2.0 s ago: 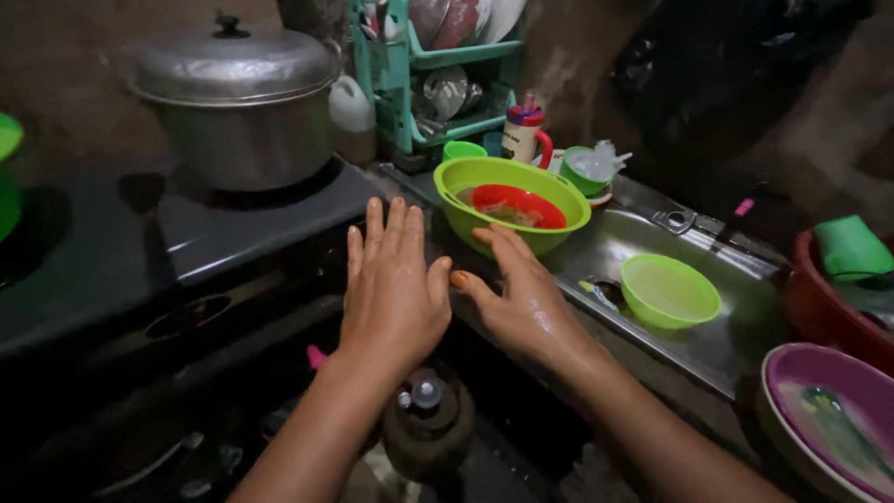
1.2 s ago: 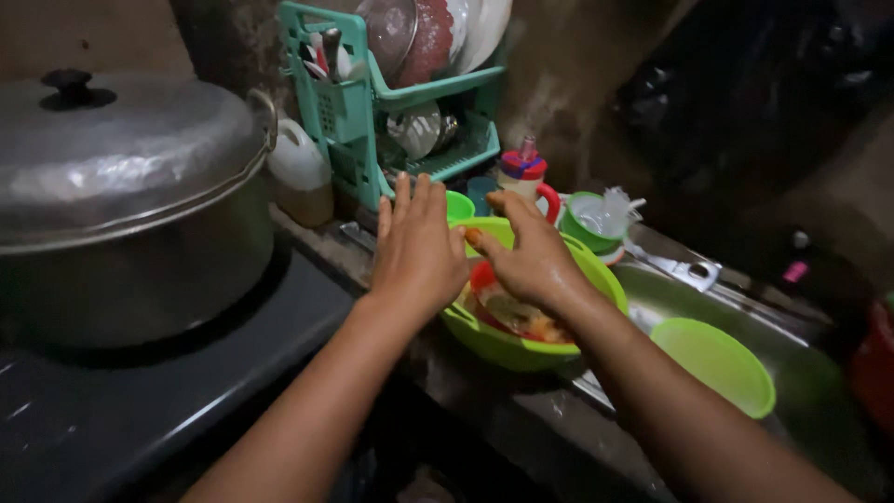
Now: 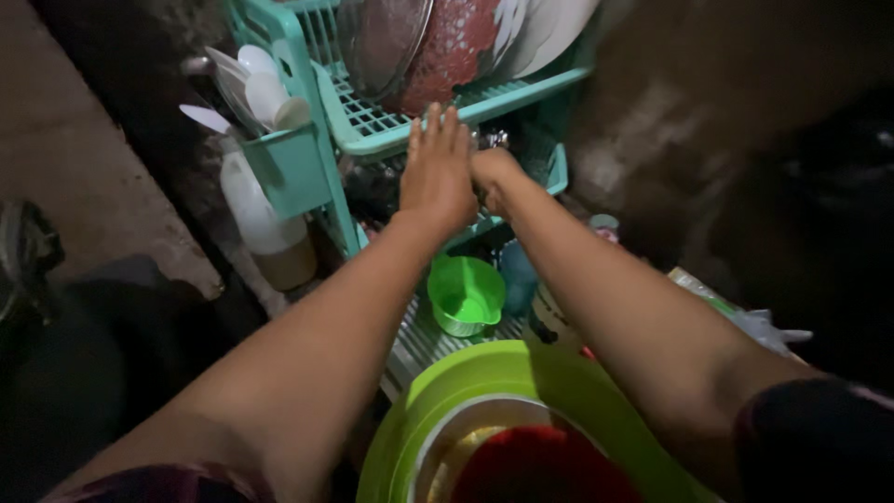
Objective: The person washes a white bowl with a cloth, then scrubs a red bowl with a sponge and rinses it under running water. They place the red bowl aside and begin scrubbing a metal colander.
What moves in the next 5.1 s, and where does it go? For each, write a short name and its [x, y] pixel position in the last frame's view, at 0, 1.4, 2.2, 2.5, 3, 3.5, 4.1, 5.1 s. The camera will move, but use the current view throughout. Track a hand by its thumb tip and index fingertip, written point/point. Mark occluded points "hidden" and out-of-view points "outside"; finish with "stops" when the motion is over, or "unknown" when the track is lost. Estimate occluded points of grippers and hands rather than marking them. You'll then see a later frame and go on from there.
white bowl with orange rim: hidden hidden [476, 173] [463, 190] outside hidden hidden hidden
left hand: [467, 192]/[457, 133] [437, 223]/[424, 188] [448, 182]/[428, 171] [402, 156]/[421, 188] [258, 489]/[363, 413] unknown

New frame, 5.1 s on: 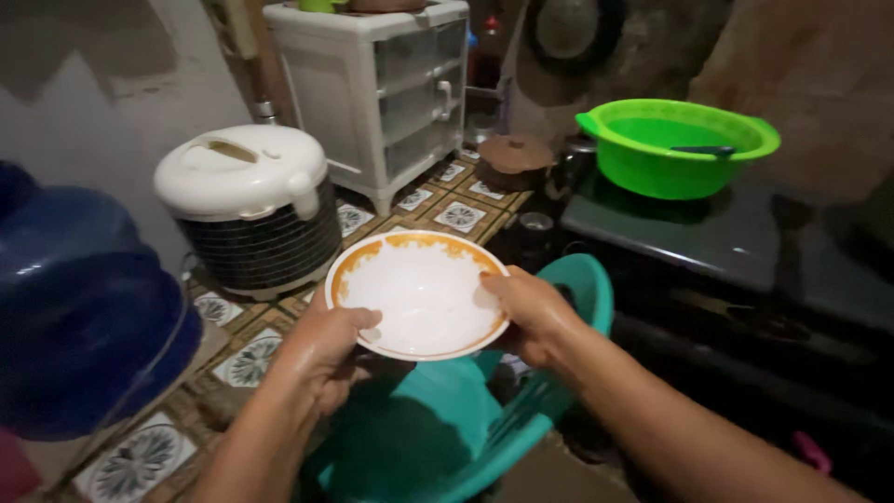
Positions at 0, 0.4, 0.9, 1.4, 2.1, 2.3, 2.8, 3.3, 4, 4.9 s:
white bowl with orange rim: [418, 293] [337, 306] [334, 308] [323, 315] [299, 358] [299, 358] hidden hidden hidden hidden
left hand: [381, 310]/[378, 283] [298, 302]/[299, 297] [289, 308]/[299, 319] [274, 311]/[286, 318] [456, 253]/[431, 228] [643, 313]/[608, 270] outside unknown
right hand: [476, 282]/[462, 280] [395, 316]/[390, 314] [386, 322]/[387, 313] [377, 319]/[370, 315] [504, 326]/[515, 299] [695, 410]/[706, 372] outside unknown

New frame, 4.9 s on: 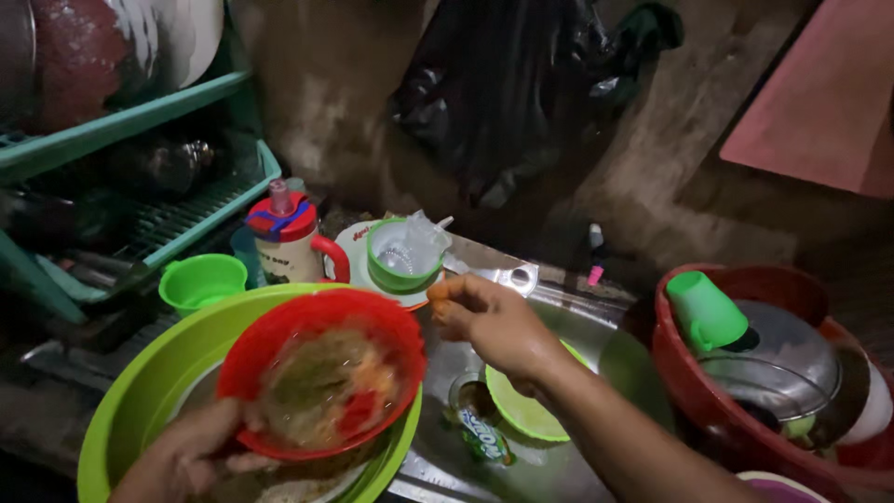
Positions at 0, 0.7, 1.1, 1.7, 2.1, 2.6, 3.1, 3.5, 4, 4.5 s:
red plastic bowl: [323, 373] [515, 355] [525, 347] [529, 346] [531, 347] [532, 347] [533, 329] [540, 338] [539, 330] [536, 329]
worn greenish-yellow sponge: [321, 380] [475, 355] [468, 314] [455, 310] [458, 306] [483, 305] [486, 303] [484, 311] [488, 297] [467, 290]
left hand: [261, 423]/[271, 412] [459, 369]/[483, 358] [471, 361]/[495, 349] [473, 355]/[496, 340] [475, 356]/[495, 343] [480, 349]/[493, 334] [472, 344]/[496, 334] [474, 346]/[495, 338] [482, 338]/[499, 322] [484, 333]/[498, 321]
right hand: [439, 310]/[430, 297] [480, 327]/[473, 305] [482, 281]/[485, 258] [481, 281]/[470, 261] [480, 278]/[471, 257] [511, 261]/[509, 244] [503, 279]/[506, 247] [495, 255]/[501, 241] [514, 240]/[521, 234] [487, 256]/[491, 241]

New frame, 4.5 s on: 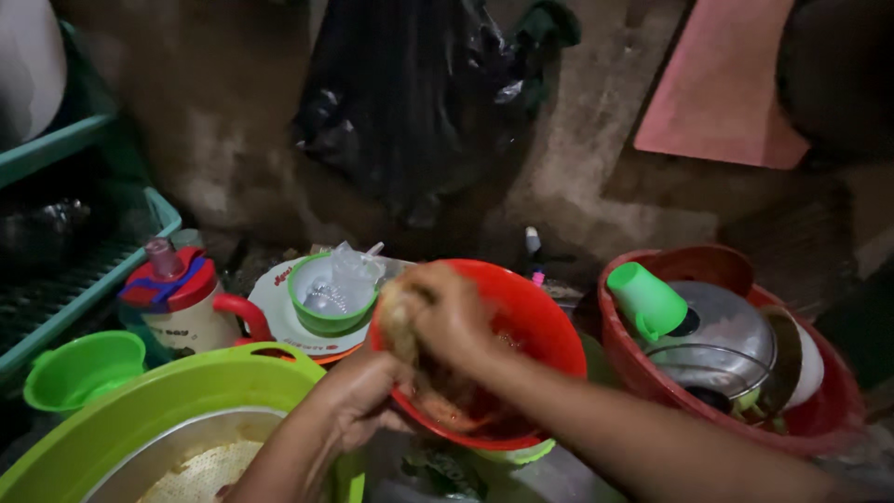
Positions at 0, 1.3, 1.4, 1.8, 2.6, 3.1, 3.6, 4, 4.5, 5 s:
red plastic bowl: [478, 355] [483, 361] [480, 354] [495, 356] [485, 348] [487, 380] [498, 363] [506, 367] [498, 364] [502, 359]
worn greenish-yellow sponge: [401, 326] [429, 327] [399, 324] [452, 321] [402, 318] [421, 362] [421, 332] [461, 344] [453, 343] [461, 331]
left hand: [412, 381]/[430, 361] [411, 377]/[437, 364] [407, 373]/[430, 357] [436, 353]/[447, 337] [417, 361]/[438, 353] [416, 367]/[428, 370] [430, 375]/[456, 347] [447, 382]/[448, 332] [425, 388]/[443, 370] [454, 375]/[444, 328]
right hand: [405, 295]/[407, 278] [430, 263]/[426, 253] [403, 291]/[395, 275] [455, 249]/[466, 238] [409, 297]/[400, 269] [408, 301]/[414, 290] [427, 289]/[425, 277] [463, 271]/[472, 263] [451, 280]/[442, 260] [475, 264]/[472, 257]

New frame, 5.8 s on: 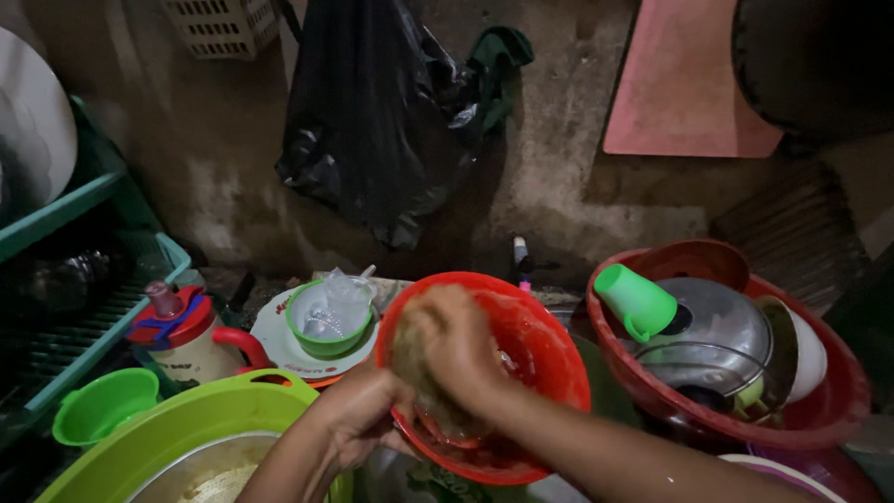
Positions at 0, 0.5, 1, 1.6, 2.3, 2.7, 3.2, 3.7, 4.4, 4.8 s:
red plastic bowl: [483, 377] [482, 366] [477, 372] [459, 374] [452, 380] [445, 376] [456, 384] [448, 381] [434, 386] [439, 402]
worn greenish-yellow sponge: [415, 361] [403, 354] [424, 348] [385, 347] [373, 365] [396, 360] [380, 358] [362, 368] [409, 362] [389, 412]
left hand: [411, 404]/[430, 373] [417, 397]/[436, 373] [413, 406]/[437, 391] [398, 407]/[411, 370] [378, 407]/[405, 394] [380, 415]/[401, 388] [391, 420]/[418, 397] [385, 420]/[413, 401] [390, 423]/[391, 368] [368, 411]/[390, 404]
right hand: [417, 321]/[418, 314] [411, 316]/[409, 307] [439, 278]/[437, 269] [392, 302]/[395, 297] [365, 354]/[359, 337] [397, 311]/[393, 304] [388, 326]/[380, 316] [371, 331]/[362, 320] [424, 292]/[420, 280] [353, 360]/[340, 334]

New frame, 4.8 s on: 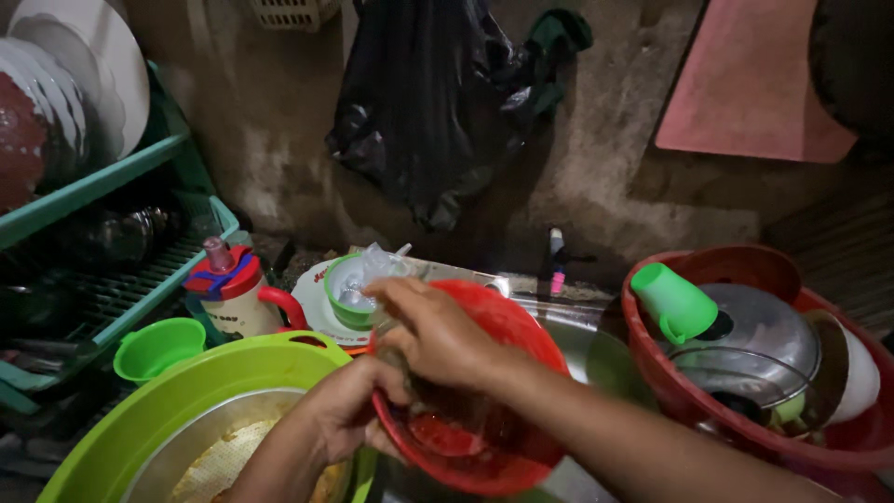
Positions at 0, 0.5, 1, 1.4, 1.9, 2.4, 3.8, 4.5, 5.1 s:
red plastic bowl: [471, 387] [448, 351] [470, 348] [469, 345] [474, 344] [475, 364] [461, 331] [454, 325] [443, 346]
worn greenish-yellow sponge: [422, 391] [376, 334] [402, 322] [400, 323] [439, 329] [407, 353] [414, 328] [431, 313] [425, 352]
left hand: [401, 388]/[421, 384] [386, 384]/[411, 379] [412, 376]/[439, 368] [412, 379]/[438, 379] [423, 379]/[435, 356] [403, 369]/[423, 370] [414, 337]/[422, 321] [407, 325]/[396, 299] [383, 308]/[427, 338]
right hand: [390, 337]/[380, 310] [386, 336]/[377, 323] [419, 297]/[415, 287] [413, 303]/[414, 296] [453, 271]/[451, 256] [394, 322]/[393, 302] [430, 336]/[407, 315] [446, 323]/[433, 305] [451, 411]/[395, 338]

